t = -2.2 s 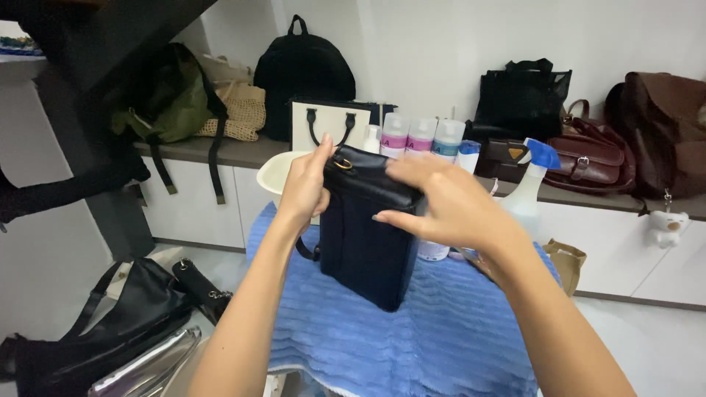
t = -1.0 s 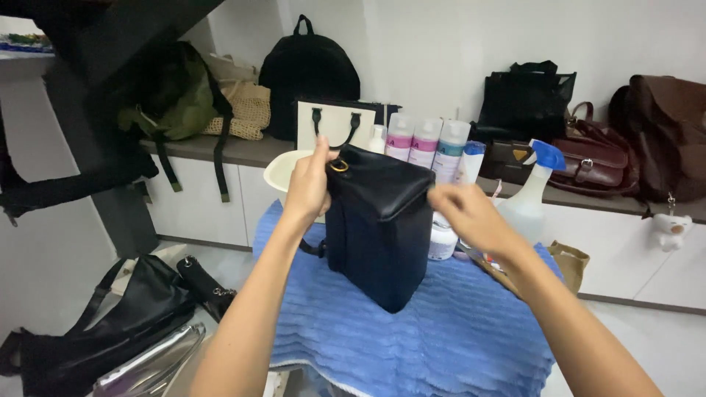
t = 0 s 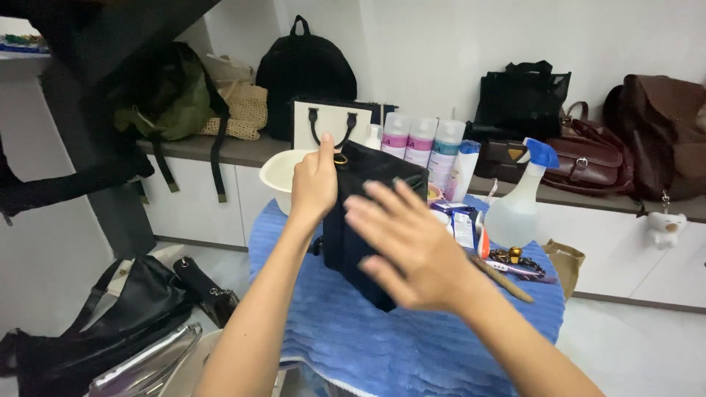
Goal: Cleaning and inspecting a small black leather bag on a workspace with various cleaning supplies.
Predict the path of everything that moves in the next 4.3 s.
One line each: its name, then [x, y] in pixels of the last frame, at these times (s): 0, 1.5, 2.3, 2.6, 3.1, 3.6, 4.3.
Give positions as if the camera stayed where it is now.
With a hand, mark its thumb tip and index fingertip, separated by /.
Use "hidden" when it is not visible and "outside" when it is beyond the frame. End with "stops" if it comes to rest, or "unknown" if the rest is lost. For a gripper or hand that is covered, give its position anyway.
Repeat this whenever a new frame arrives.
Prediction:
small black leather handbag: [370, 221] [379, 241] [375, 232] [377, 230] [382, 226] stops
left hand: [326, 134]/[343, 164] [299, 139]/[332, 172] [298, 145]/[335, 169] [315, 142]/[338, 166] [316, 147]/[338, 170] [322, 160]/[339, 167] [322, 161]/[339, 164]
right hand: [363, 264]/[345, 217] [319, 231]/[349, 197] [342, 259]/[342, 232] [425, 217]/[394, 195] [436, 194]/[420, 183] [430, 203]/[440, 238] [456, 155]/[442, 152]

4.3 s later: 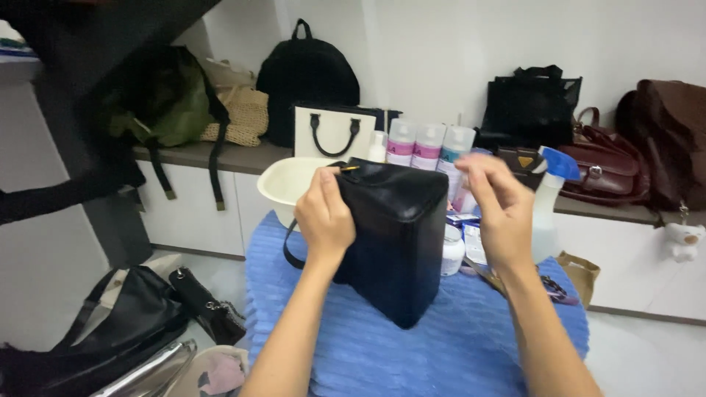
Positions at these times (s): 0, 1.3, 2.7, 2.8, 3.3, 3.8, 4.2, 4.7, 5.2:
small black leather handbag: [389, 240] [384, 250] stops
left hand: [323, 172]/[341, 175] [322, 173]/[337, 190] [315, 179]/[332, 192] [315, 181]/[332, 194] [315, 181]/[332, 190] [311, 183]/[333, 187] [308, 181]/[333, 181] [317, 176]/[335, 184] [313, 178]/[335, 184]
right hand: [473, 167]/[457, 162] [343, 178]/[336, 172] [333, 183]/[337, 185] [334, 179]/[335, 188] [338, 171]/[345, 187] [346, 174]/[356, 208] [337, 189]/[319, 196] [330, 208]/[317, 174] [358, 187]/[352, 195]

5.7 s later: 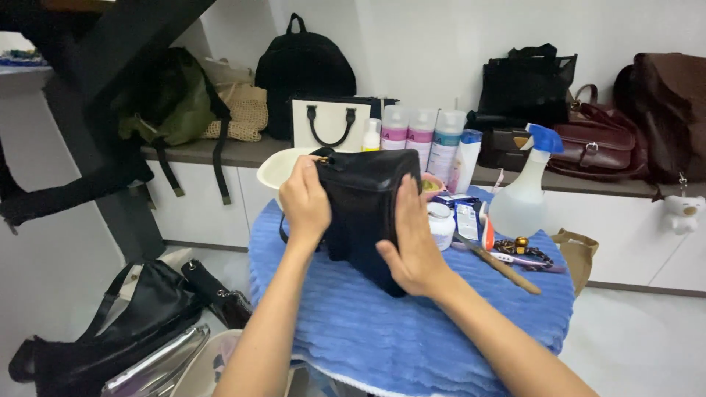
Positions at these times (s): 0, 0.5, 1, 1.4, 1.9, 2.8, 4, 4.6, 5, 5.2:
small black leather handbag: [364, 218] [365, 207] [342, 216] [336, 247] [337, 247] [340, 256] stops
left hand: [305, 162]/[321, 163] [311, 194]/[311, 165] [238, 222]/[263, 238] [309, 328]/[268, 220] [320, 303]/[251, 224] [322, 308]/[258, 232] [309, 305]/[273, 249] stops
right hand: [380, 240]/[399, 187] [381, 278]/[420, 189] [379, 253]/[380, 220] [392, 253]/[390, 237] [389, 260]/[388, 234] [402, 294]/[397, 243] [421, 231]/[437, 215] [427, 233]/[440, 213] [432, 225]/[454, 206] [434, 206]/[449, 196]

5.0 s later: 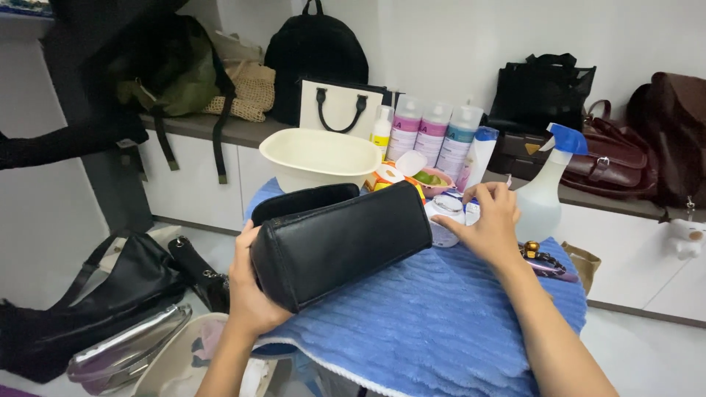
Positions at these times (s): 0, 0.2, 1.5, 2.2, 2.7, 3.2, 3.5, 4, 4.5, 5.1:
small black leather handbag: [339, 243] [340, 241] [335, 237] [332, 234] [333, 230] [335, 225] [336, 224] [336, 221] [332, 226] [331, 228]
left hand: [301, 285]/[272, 228] [302, 285]/[272, 226] [303, 282]/[272, 229] [320, 286]/[265, 219] [314, 280]/[265, 219] [312, 272]/[272, 219] [313, 271]/[272, 213] [291, 262]/[269, 228] [308, 275]/[269, 224] [308, 274]/[270, 233]
right hand: [438, 218]/[463, 201] [447, 194]/[463, 185] [347, 316]/[345, 224] [369, 249]/[381, 183] [372, 285]/[389, 208] [362, 316]/[368, 228] [368, 273]/[392, 208] [248, 377]/[252, 247] [296, 250]/[318, 188] [265, 346]/[288, 230]

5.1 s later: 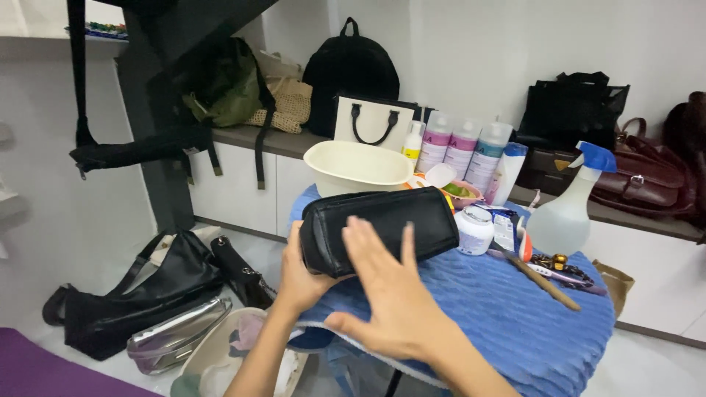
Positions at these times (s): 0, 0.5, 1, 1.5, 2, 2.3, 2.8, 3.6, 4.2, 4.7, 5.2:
small black leather handbag: [377, 229] [377, 226] [381, 236] [377, 227] [367, 240] [396, 229] [425, 224] [431, 240] [421, 254] [403, 265] [410, 265]
left hand: [353, 270]/[321, 232] [342, 264]/[316, 212] [324, 257]/[321, 238] [337, 256]/[319, 214] [336, 267]/[321, 246] [414, 271]/[403, 185] [399, 256]/[377, 207] [466, 277]/[431, 201] [432, 319]/[427, 253] [346, 237]/[304, 203] [349, 220]/[342, 249]
right hand: [326, 322]/[343, 229] [293, 304]/[309, 212] [284, 350]/[290, 264] [265, 295]/[295, 213] [376, 292]/[373, 216] [395, 273]/[442, 190] [424, 260]/[446, 221] [430, 313]/[464, 238] [424, 371]/[414, 313] [449, 208]/[457, 218] [448, 221]/[449, 204]

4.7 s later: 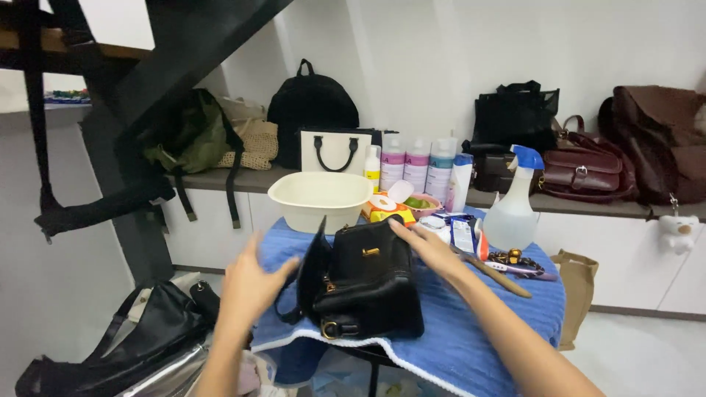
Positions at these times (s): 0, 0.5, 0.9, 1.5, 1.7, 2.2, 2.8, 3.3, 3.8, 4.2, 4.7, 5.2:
small black leather handbag: [362, 279] [365, 278] [363, 231] [381, 222] [377, 221] [370, 220] [355, 236] [387, 297] [354, 244] [354, 234] [370, 299] [372, 305]
left hand: [301, 260]/[262, 235] [300, 244]/[301, 273] [241, 216]/[266, 203] [309, 180]/[322, 204] [304, 190]/[320, 202] [281, 194]/[300, 204] [241, 168]/[287, 158] [283, 202]/[329, 216] [264, 201]/[293, 185] [244, 191]/[272, 196] [288, 365]/[335, 312] outside/[354, 350]
right hand: [391, 220]/[408, 228] [393, 232]/[399, 217] [430, 212]/[414, 210] [447, 201]/[468, 176] [426, 213]/[461, 177] [437, 208]/[413, 218] [423, 310]/[391, 275] [424, 294]/[398, 266] [412, 264]/[390, 252] [439, 230]/[379, 242] [447, 219]/[417, 235] [415, 267]/[415, 269]

